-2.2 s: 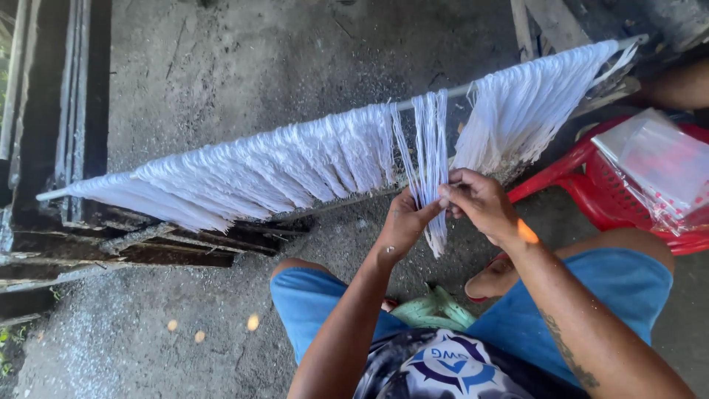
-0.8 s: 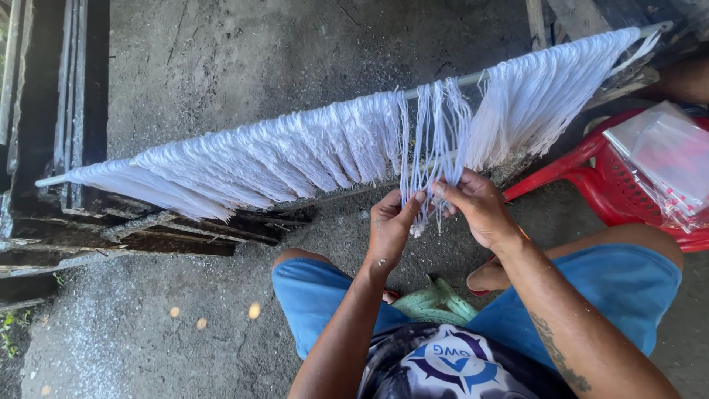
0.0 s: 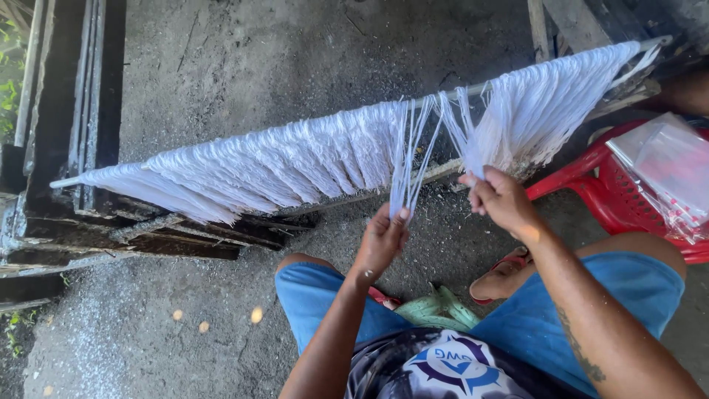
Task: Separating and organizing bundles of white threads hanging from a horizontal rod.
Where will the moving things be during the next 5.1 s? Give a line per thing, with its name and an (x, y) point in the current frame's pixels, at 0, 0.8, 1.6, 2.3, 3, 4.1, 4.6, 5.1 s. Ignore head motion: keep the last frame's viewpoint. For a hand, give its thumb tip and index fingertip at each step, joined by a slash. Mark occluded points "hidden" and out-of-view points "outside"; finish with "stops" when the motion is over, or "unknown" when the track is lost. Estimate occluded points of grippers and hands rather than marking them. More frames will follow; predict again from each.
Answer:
bundle of white threads: (449, 150) (521, 142) hidden hidden hidden hidden hidden hidden
bundle of white threads: hidden hidden (429, 144) (434, 138) (449, 168) (435, 164) (437, 163) (442, 161)
left hand: (406, 211)/(412, 222) (401, 208)/(408, 211) (378, 117)/(378, 106) (400, 127)/(374, 108) (404, 162)/(397, 141) (428, 203)/(432, 202) (433, 212)/(426, 212) (403, 206)/(408, 199)
right hand: (470, 178)/(466, 190) (535, 195)/(527, 198) (446, 113)/(446, 108) (433, 137)/(423, 141) (448, 224)/(442, 240) (459, 186)/(450, 193) (434, 200)/(431, 194) (465, 188)/(459, 199)

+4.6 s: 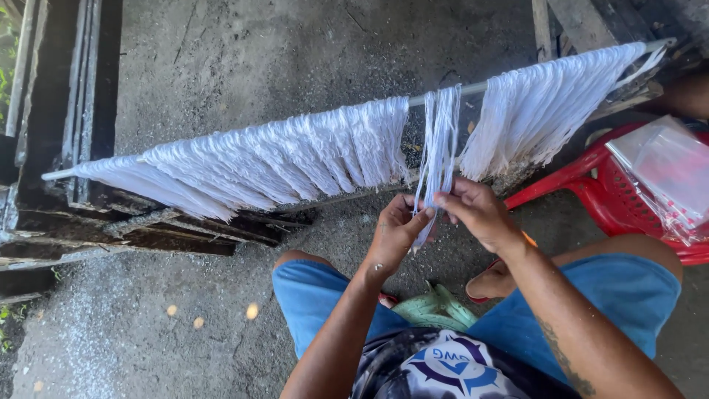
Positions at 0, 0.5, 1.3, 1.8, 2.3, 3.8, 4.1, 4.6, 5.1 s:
left hand: (435, 210)/(428, 210) (405, 204)/(410, 196) (417, 208)/(419, 209) (393, 209)/(396, 217) (428, 257)/(430, 270) (429, 190)/(431, 196) (458, 182)/(458, 181) (460, 176)/(451, 180) (445, 183)/(448, 179)
right hand: (437, 198)/(433, 192) (467, 186)/(461, 197) (436, 193)/(437, 195) (468, 187)/(467, 199) (439, 208)/(429, 223) (487, 202)/(480, 200) (455, 252)/(448, 257) (457, 175)/(456, 172) (477, 197)/(470, 199)

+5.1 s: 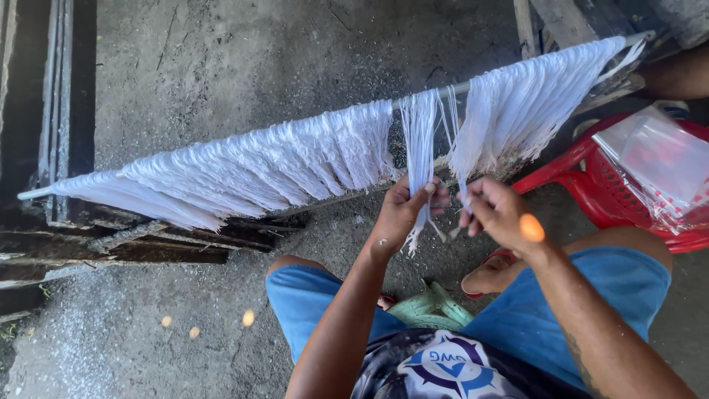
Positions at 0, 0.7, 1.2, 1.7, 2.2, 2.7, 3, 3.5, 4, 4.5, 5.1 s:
bundle of white threads: (421, 164) (429, 161) (413, 168) (416, 161) (408, 166) (418, 163) (422, 158) (429, 161) (423, 161) (440, 151) (505, 139)
left hand: (434, 185)/(437, 181) (437, 179)/(450, 193) (415, 193)/(415, 194) (400, 192)/(407, 187) (409, 207)/(411, 212) (413, 203)/(409, 212) (393, 209)/(391, 212) (407, 203)/(413, 205) (411, 213)/(407, 212) (406, 226)/(415, 228) (376, 201)/(380, 199)
right hand: (466, 198)/(460, 200) (435, 178)/(429, 173) (454, 182)/(445, 187) (443, 181)/(442, 193) (460, 179)/(467, 181) (423, 196)/(423, 195) (464, 183)/(458, 185) (432, 188)/(424, 185) (412, 203)/(412, 201) (451, 187)/(446, 195) (530, 205)/(534, 205)

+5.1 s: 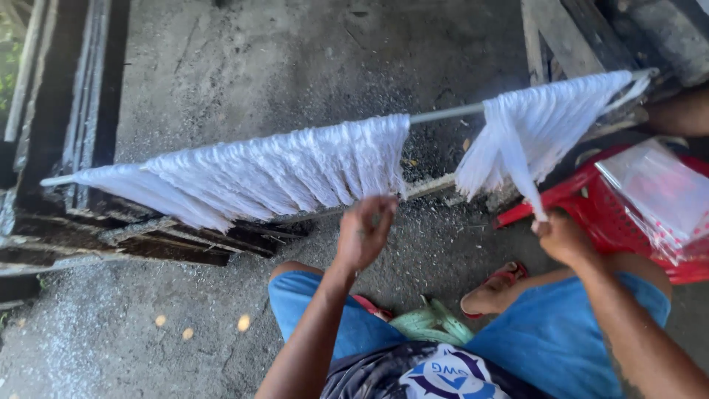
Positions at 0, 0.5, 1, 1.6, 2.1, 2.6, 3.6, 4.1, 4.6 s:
bundle of white threads: hidden (398, 151) (424, 148) (440, 179) (446, 197) (440, 183) (438, 186) (426, 186) (430, 180)
left hand: (390, 206)/(394, 205) (378, 129)/(395, 105) (390, 134)/(386, 117) (421, 192)/(420, 167) (422, 176)/(437, 170) (440, 193)/(435, 189) (450, 254)/(441, 263) (435, 200)/(432, 197) (418, 204)/(415, 202)
right hand: (537, 222)/(540, 223) (405, 133)/(405, 125) (419, 140)/(418, 152) (436, 235)/(429, 238) (457, 252)/(443, 268) (445, 190)/(441, 181) (429, 215)/(439, 238) (451, 269)/(439, 256) (477, 204)/(467, 206)

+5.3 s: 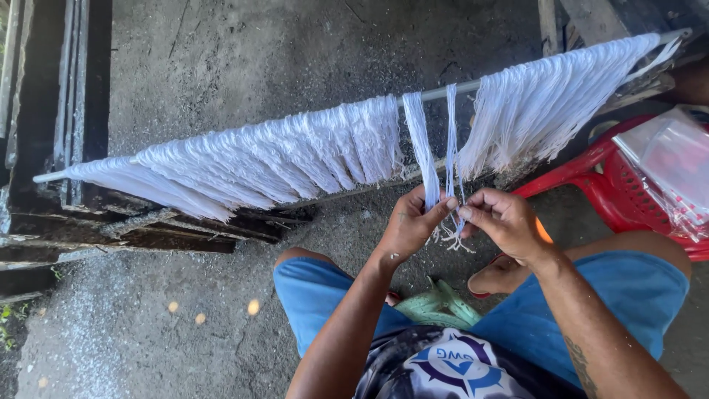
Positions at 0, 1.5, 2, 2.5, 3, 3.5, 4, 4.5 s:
bundle of white threads: (432, 168) (416, 182) (419, 179) (417, 177) (419, 173) (424, 171) (422, 162) (420, 167)
left hand: (458, 201)/(453, 202) (435, 216)/(431, 223) (446, 221)/(444, 227) (422, 203)/(420, 210) (429, 218)/(425, 224) (400, 202)/(403, 210) (404, 208)/(404, 214) (413, 205)/(410, 207)
right hand: (463, 211)/(462, 212) (469, 202)/(470, 198) (453, 198)/(452, 197) (430, 185)/(431, 187) (440, 181)/(438, 185) (458, 176)/(461, 178) (440, 184)/(432, 179) (416, 192)/(417, 193)

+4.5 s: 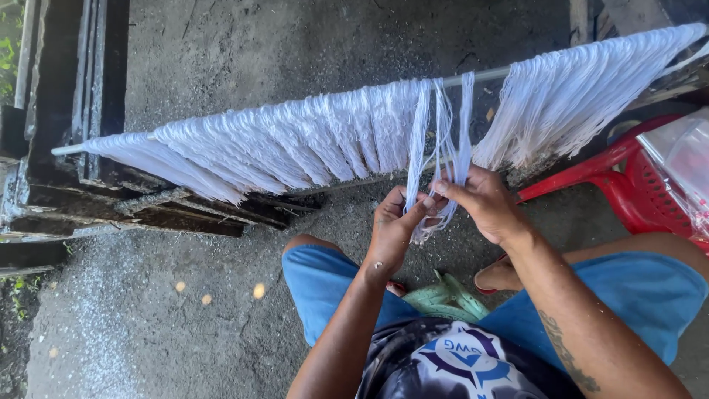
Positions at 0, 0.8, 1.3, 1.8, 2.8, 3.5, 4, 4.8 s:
bundle of white threads: (441, 157) (443, 146) (450, 157) (449, 160) (469, 157) (471, 152) (446, 158) (458, 156)
left hand: (432, 196)/(428, 199) (404, 175)/(411, 179) (421, 194)/(426, 195) (432, 205)/(430, 206) (394, 202)/(395, 204) (400, 210)/(402, 215) (423, 222)/(424, 228) (416, 183)/(414, 183)
right hand: (436, 183)/(436, 184) (450, 161)/(448, 163) (453, 186)/(440, 194) (438, 199)/(435, 197) (476, 184)/(472, 185) (466, 175)/(467, 171) (427, 195)/(428, 199) (441, 200)/(448, 211)

